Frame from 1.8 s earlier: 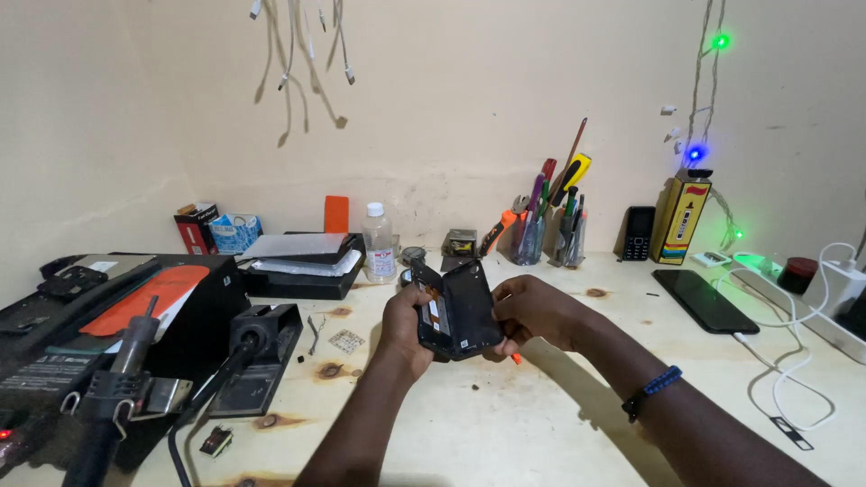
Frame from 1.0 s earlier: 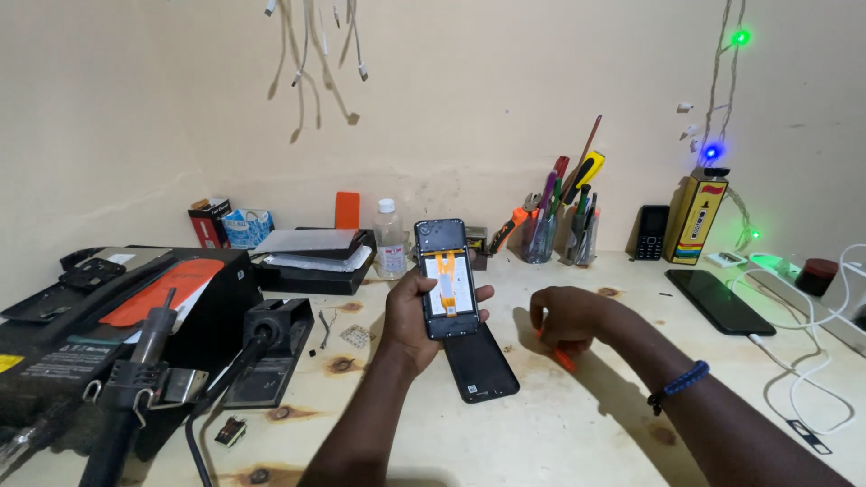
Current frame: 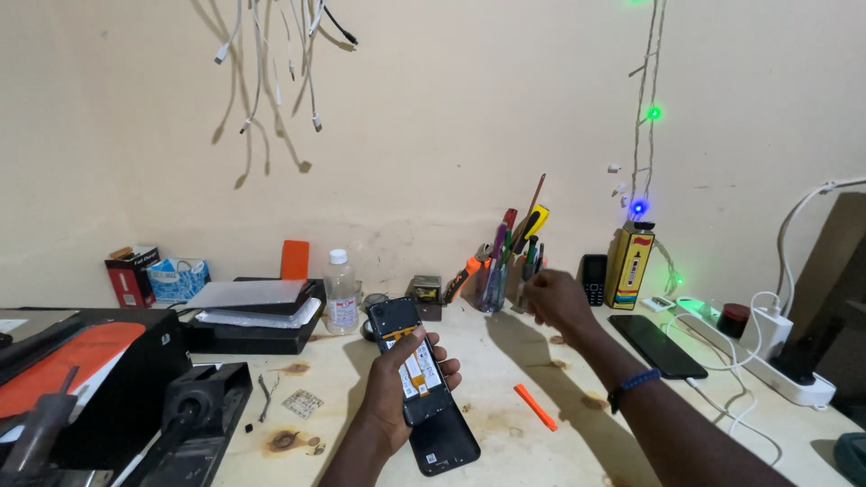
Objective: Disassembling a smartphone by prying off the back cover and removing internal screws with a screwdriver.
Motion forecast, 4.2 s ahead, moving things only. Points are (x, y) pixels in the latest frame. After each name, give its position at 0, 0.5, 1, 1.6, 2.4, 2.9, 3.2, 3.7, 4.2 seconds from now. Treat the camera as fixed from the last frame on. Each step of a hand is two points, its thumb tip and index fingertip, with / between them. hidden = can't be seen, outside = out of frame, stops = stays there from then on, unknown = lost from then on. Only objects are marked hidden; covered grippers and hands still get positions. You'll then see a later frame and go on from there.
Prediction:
smartphone body with exposed battery: (411, 361) (410, 359) (403, 355) (384, 367) (398, 364) (396, 363) stops
small green screwdriver: hidden (532, 262) (507, 341) (487, 360) (496, 357) (481, 368) (477, 372) stops
left hand: (418, 331)/(436, 339) (407, 322)/(437, 337) (405, 320)/(432, 329) (382, 327)/(411, 342) (387, 321)/(426, 343) stops
right hand: (527, 290)/(525, 302) (532, 234)/(531, 242) (510, 308)/(517, 307) (472, 386)/(483, 331) (481, 366)/(502, 339) (473, 379)/(486, 351) (471, 380)/(482, 360) (467, 386)/(482, 368) (467, 386)/(480, 370)

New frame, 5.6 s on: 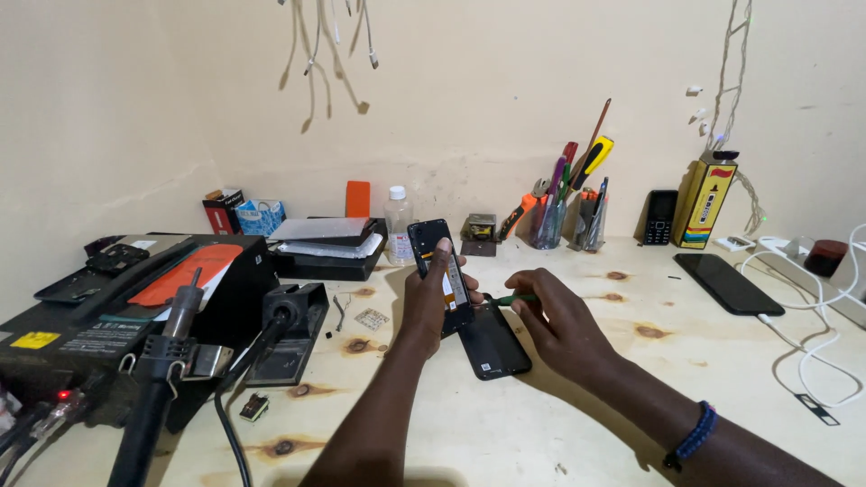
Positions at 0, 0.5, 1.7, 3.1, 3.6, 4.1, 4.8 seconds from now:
smartphone body with exposed battery: (442, 275) (444, 275) (444, 275) (466, 297) (446, 280) (435, 274) (438, 274)
small green screwdriver: (511, 300) (505, 300) (518, 298) (531, 302) (529, 297) (503, 317) (493, 319)
left hand: (446, 242)/(466, 262) (449, 240)/(467, 262) (451, 242)/(468, 264) (492, 267)/(493, 305) (459, 245)/(474, 280) (433, 240)/(460, 255) (442, 243)/(462, 259)
right hand: (515, 300)/(509, 282) (526, 290)/(522, 278) (522, 302)/(512, 275) (533, 307)/(531, 284) (530, 299)/(541, 274) (498, 326)/(500, 317) (489, 329)/(488, 316)

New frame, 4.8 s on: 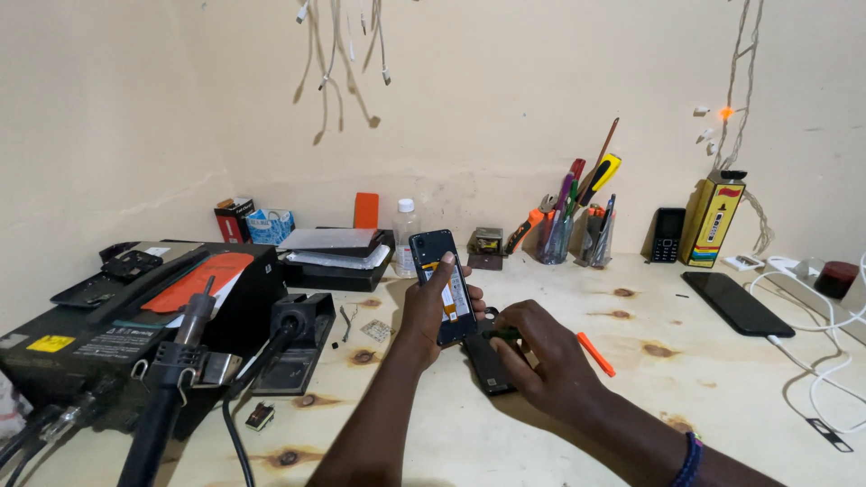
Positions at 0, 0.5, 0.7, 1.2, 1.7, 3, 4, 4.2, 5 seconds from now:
smartphone body with exposed battery: (447, 287) (436, 283) (441, 287) (438, 286) (444, 288) (446, 284) (469, 306) (464, 298) (435, 285)
small green screwdriver: (501, 333) (500, 327) (516, 319) (510, 322) (502, 323) (512, 327) (544, 299) (542, 291) (517, 311)
left hand: (451, 256)/(471, 272) (453, 264)/(460, 274) (457, 263)/(464, 275) (437, 251)/(461, 271) (428, 247)/(470, 268) (441, 248)/(471, 269) (493, 286)/(495, 313) (487, 278)/(490, 304) (426, 247)/(461, 267)
right hand: (497, 343)/(496, 330) (488, 341)/(489, 313) (511, 320)/(502, 304) (505, 332)/(509, 303) (512, 325)/(510, 308) (512, 333)/(505, 321) (544, 295)/(553, 275) (545, 280)/(557, 267) (506, 306)/(516, 306)

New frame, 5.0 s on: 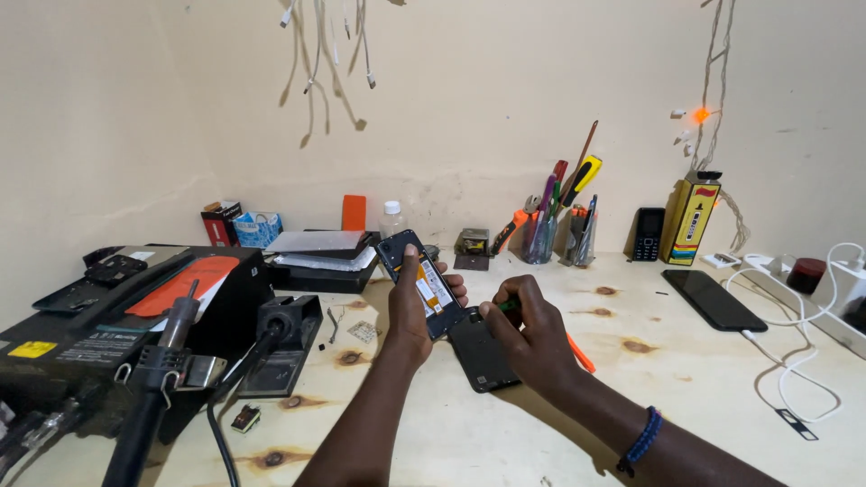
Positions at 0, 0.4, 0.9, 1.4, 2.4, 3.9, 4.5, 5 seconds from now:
smartphone body with exposed battery: (422, 284) (421, 285) (422, 281) (419, 283) (420, 286) (426, 278) (435, 286) (442, 286)
small green screwdriver: (501, 308) (497, 309) (491, 311) (482, 309) (492, 303) (502, 314) (530, 322) (533, 321)
left hand: (412, 247)/(448, 267) (410, 247)/(447, 264) (401, 247)/(443, 265) (402, 248)/(438, 269) (406, 250)/(437, 272) (418, 241)/(453, 265) (418, 248)/(456, 271) (429, 246)/(466, 272)
right hand: (490, 304)/(499, 304) (487, 307)/(498, 305) (475, 312)/(482, 305) (484, 313)/(470, 272) (489, 306)/(481, 287) (507, 293)/(494, 292) (468, 336)/(467, 332) (471, 341)/(472, 336)

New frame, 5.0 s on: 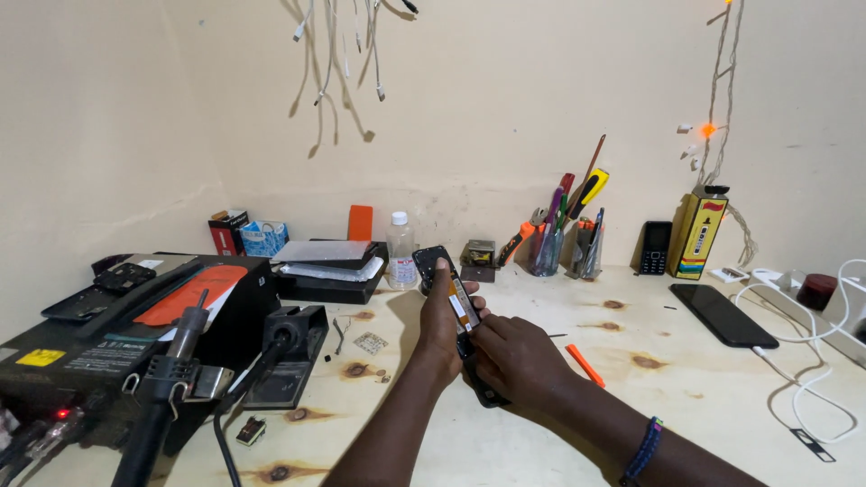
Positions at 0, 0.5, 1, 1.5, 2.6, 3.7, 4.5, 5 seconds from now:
smartphone body with exposed battery: (452, 300) (460, 304) (452, 305) (458, 303) (432, 301) (436, 302) (428, 296) (430, 298)
small green screwdriver: (544, 337) (548, 340) (550, 344) (549, 344) (481, 327) (478, 333) (482, 327) (480, 325)
left hand: (439, 260)/(476, 286) (450, 265)/(486, 293) (439, 263)/(472, 289) (450, 263)/(482, 289) (412, 263)/(454, 278) (416, 264)/(458, 282) (415, 259)/(449, 280) (422, 260)/(449, 287)
right hand: (481, 356)/(481, 351) (483, 364)/(488, 355) (478, 355)/(478, 349) (481, 364)/(487, 359) (485, 323)/(481, 319) (485, 329)/(476, 324) (493, 309)/(486, 323) (494, 317)/(487, 318)

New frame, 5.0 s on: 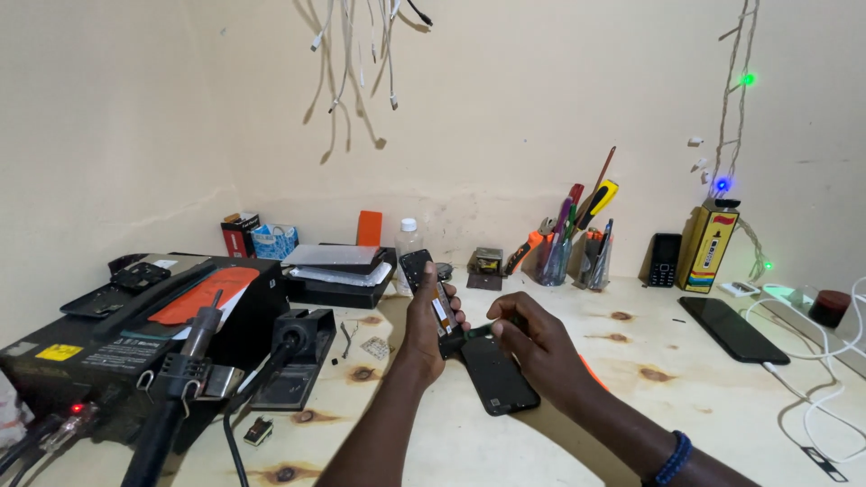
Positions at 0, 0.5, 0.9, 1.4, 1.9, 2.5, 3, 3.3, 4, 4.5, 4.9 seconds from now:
smartphone body with exposed battery: (434, 302) (435, 303) (436, 302) (434, 304) (438, 304) (450, 311) (470, 322) (468, 321) (437, 305) stops
small green screwdriver: (483, 330) (492, 324) (491, 327) (494, 325) (498, 326) (533, 317) (531, 320) (534, 313) (496, 324) (495, 328) (487, 334)
left hand: (428, 264)/(454, 291) (428, 263)/(453, 291) (430, 267)/(457, 292) (428, 266)/(456, 291) (425, 266)/(456, 292) (468, 285)/(474, 308) (494, 302)/(499, 330) (492, 303)/(498, 330) (446, 274)/(461, 293) (446, 277)/(463, 296) (446, 279)/(452, 297)
right hand: (497, 322)/(490, 323) (492, 336)/(487, 315) (479, 333)/(482, 311) (488, 326)/(487, 318) (490, 331)/(488, 315) (532, 318)/(530, 293) (534, 316)/(529, 296) (538, 307)/(538, 287) (487, 325)/(496, 317) (486, 330)/(493, 324) (474, 328)/(471, 329)

